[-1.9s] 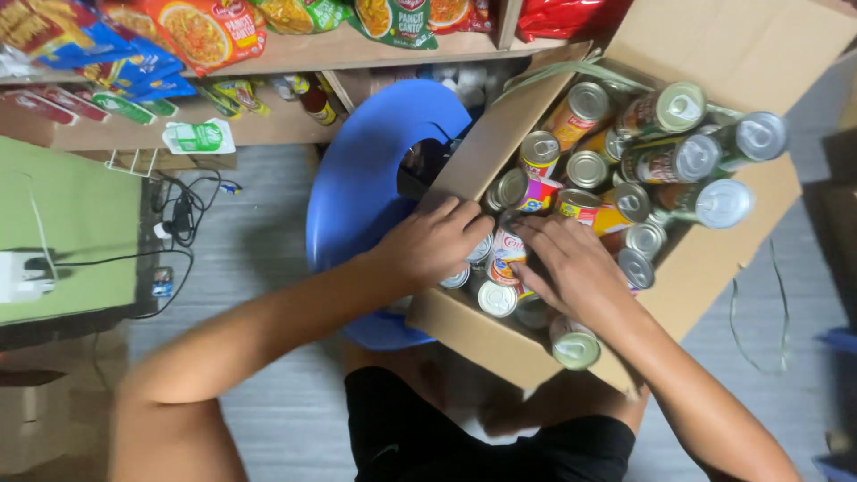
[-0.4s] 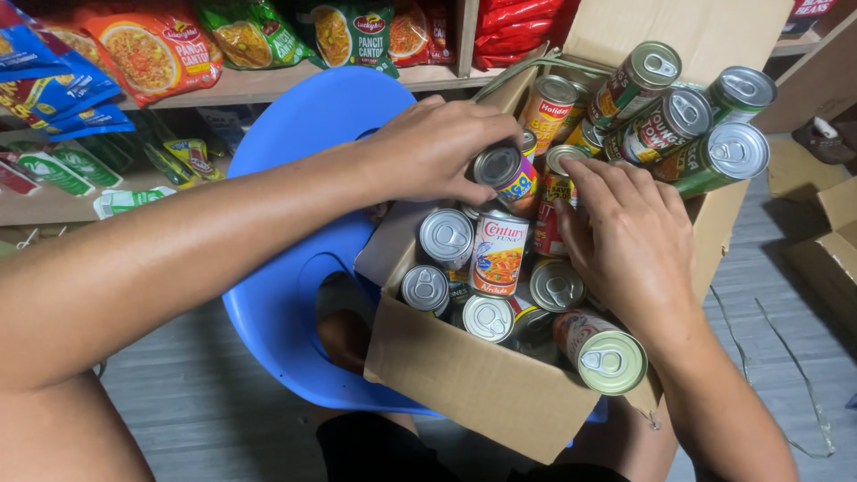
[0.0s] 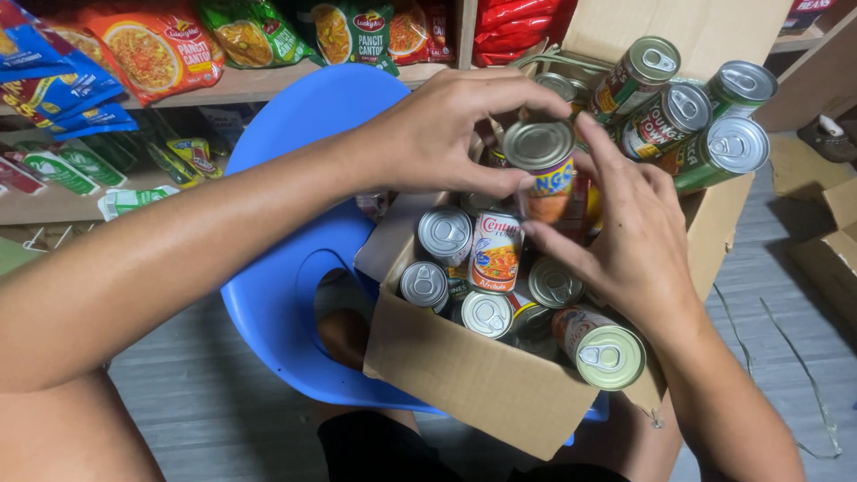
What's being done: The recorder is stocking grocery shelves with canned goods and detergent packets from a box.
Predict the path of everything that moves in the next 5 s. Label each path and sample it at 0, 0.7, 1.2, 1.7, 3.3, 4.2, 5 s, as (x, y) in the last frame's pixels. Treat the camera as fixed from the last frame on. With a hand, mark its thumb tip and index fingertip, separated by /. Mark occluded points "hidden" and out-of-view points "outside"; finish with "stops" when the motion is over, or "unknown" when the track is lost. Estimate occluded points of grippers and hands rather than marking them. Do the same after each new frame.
Bingo can with purple and orange label: (541, 167) (588, 200) hidden hidden hidden hidden hidden
left hand: (522, 185)/(563, 108) (498, 291)/(511, 202) outside/(696, 40) unknown
right hand: (534, 226)/(584, 126) (538, 268)/(623, 150) (809, 329)/outside unknown

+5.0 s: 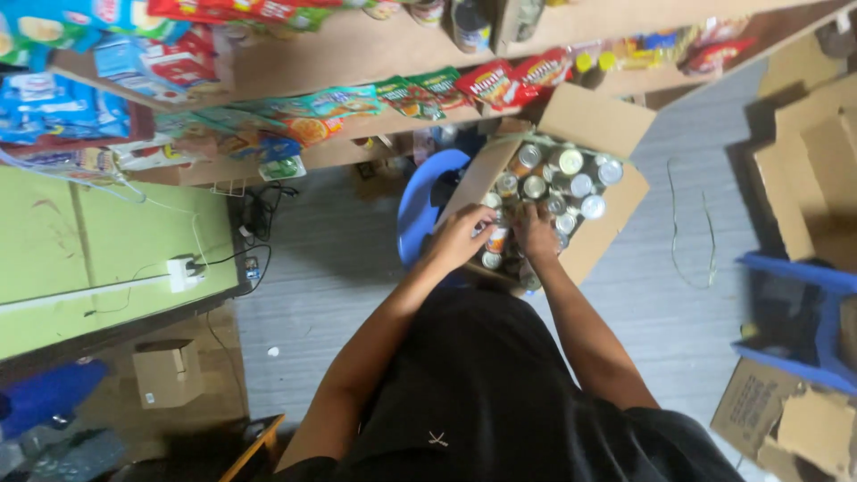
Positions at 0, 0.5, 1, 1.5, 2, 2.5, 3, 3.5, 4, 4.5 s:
red Sulit sardine can: hidden hidden (490, 207) (434, 211) (336, 178) outside outside outside outside hidden
left hand: (494, 227)/(493, 217) (485, 215)/(482, 201) (486, 251)/(465, 170) (434, 248)/(405, 180) (336, 204)/(280, 162) outside outside outside outside (300, 105)/(252, 69)
right hand: (511, 222)/(524, 202) (518, 223)/(524, 209) (503, 202)/(508, 168) (444, 222)/(443, 181) (357, 209)/(350, 152) (320, 191)/(306, 145) (329, 193)/(315, 150) (332, 195)/(320, 154) (339, 201)/(327, 163) (421, 196)/(418, 178)

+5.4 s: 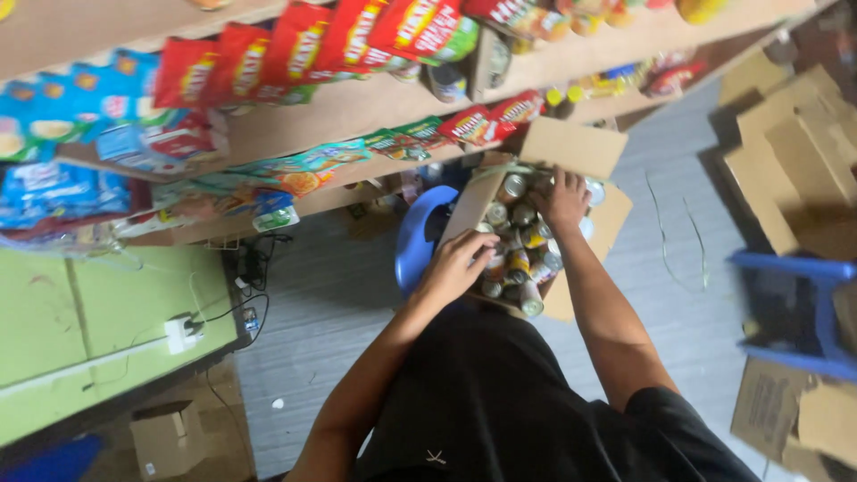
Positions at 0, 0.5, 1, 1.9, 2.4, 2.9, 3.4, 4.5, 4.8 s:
dark red Young's Town can with gold lid: (522, 198) (506, 193) (274, 244) outside outside outside stops
green Young's Town sardine can: (557, 219) (557, 219) (557, 219) (557, 219) (557, 219) (557, 219) (557, 219) (560, 205) (513, 213)
left hand: (490, 250)/(493, 238) (434, 249)/(423, 224) (347, 232)/(295, 192) (70, 32)/outside outside outside (436, 219)/(424, 186) (475, 252)/(471, 243) (475, 241)/(465, 216)
right hand: (532, 195)/(557, 166) (507, 205)/(519, 176) (376, 236)/(370, 177) (364, 247)/(351, 208) (367, 248)/(357, 209) (385, 247)/(379, 213) (466, 242)/(465, 229) (552, 208)/(562, 188) (517, 227)/(522, 188)

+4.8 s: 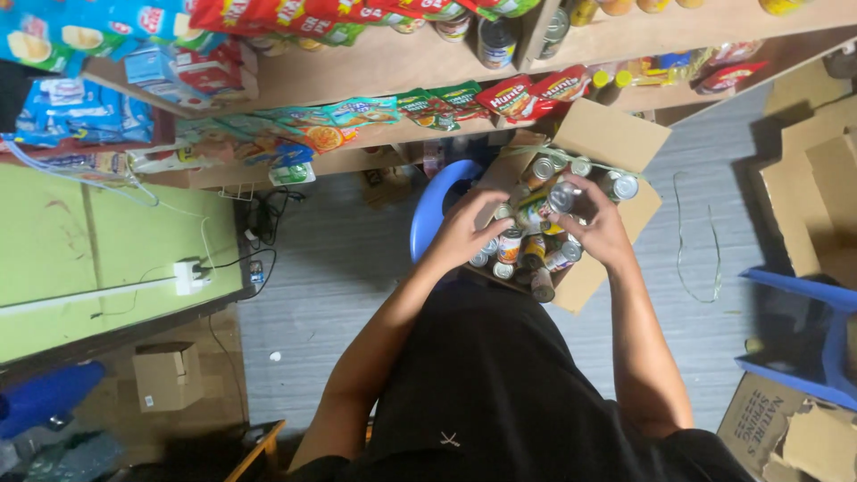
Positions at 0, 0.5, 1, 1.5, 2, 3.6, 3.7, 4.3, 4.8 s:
green Young's Town sardine can: (549, 204) (461, 213) (413, 198) (329, 95) outside stops
left hand: (511, 224)/(505, 196) (451, 203)/(459, 178) (388, 203)/(379, 171) (319, 122)/(256, 56) outside outside outside outside unknown
right hand: (554, 217)/(566, 178) (469, 223)/(481, 174) (404, 233)/(401, 184) (378, 194)/(388, 123) (387, 197)/(388, 138) (392, 203)/(388, 153) (393, 202)/(389, 152) (399, 204)/(395, 153) (401, 205)/(398, 154)

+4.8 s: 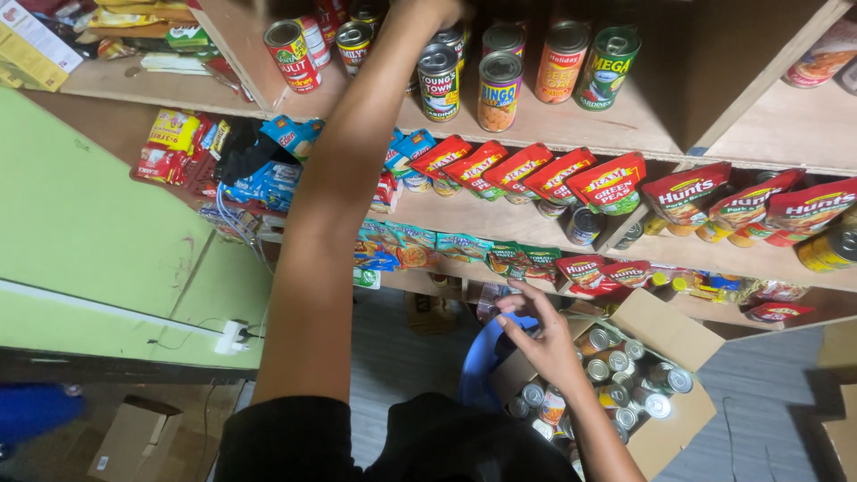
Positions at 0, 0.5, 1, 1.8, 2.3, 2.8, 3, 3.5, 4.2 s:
green Young's Town sardine can: (438, 83) (438, 83) (441, 71) (432, 100) stops
green Fresca tuna can: (651, 403) (651, 403) (651, 403) (651, 403) (651, 403) (659, 399) (669, 399) (588, 356) (600, 361)
right hand: (501, 322)/(510, 281) (509, 322)/(521, 285) (506, 328)/(515, 293) (519, 346)/(528, 316) (591, 389)/(604, 377) (647, 387)/(681, 392) (652, 385)/(684, 392) (584, 369)/(602, 332) (599, 373)/(625, 345)

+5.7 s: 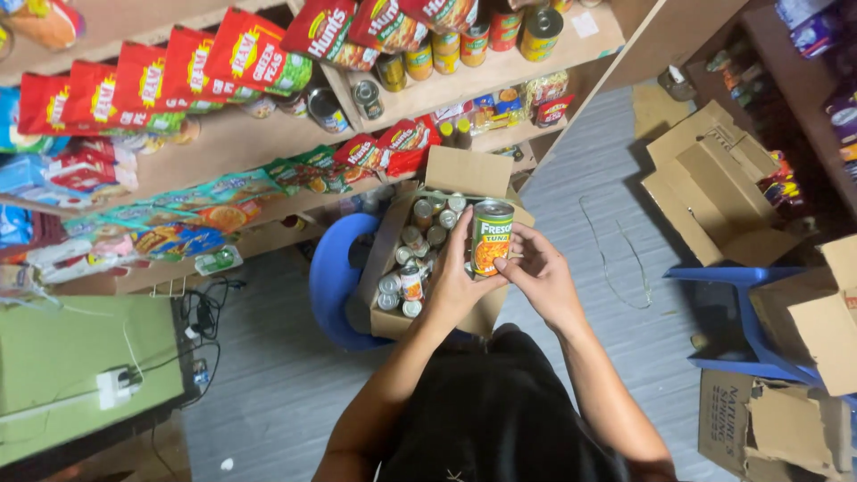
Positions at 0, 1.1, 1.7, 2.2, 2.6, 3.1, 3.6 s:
green Fresca tuna can: (490, 238) outside outside outside outside outside outside
left hand: (512, 280)/(468, 208) (494, 200)/(468, 144) (479, 211)/(462, 167) (462, 221)/(442, 182) (457, 223)/(438, 186) (453, 225)/(434, 190) (447, 225)/(431, 193)
right hand: (499, 264)/(506, 227) outside outside outside outside outside outside

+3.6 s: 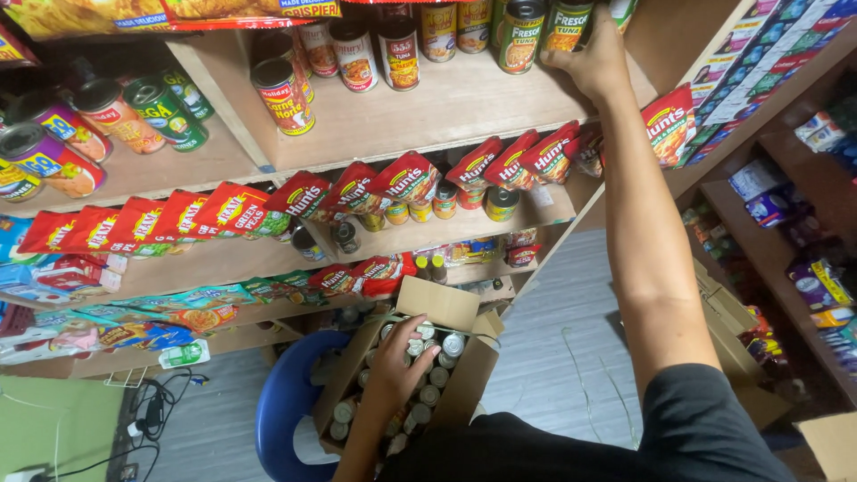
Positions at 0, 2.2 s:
green Fresca tuna can: (568, 25) (526, 50)

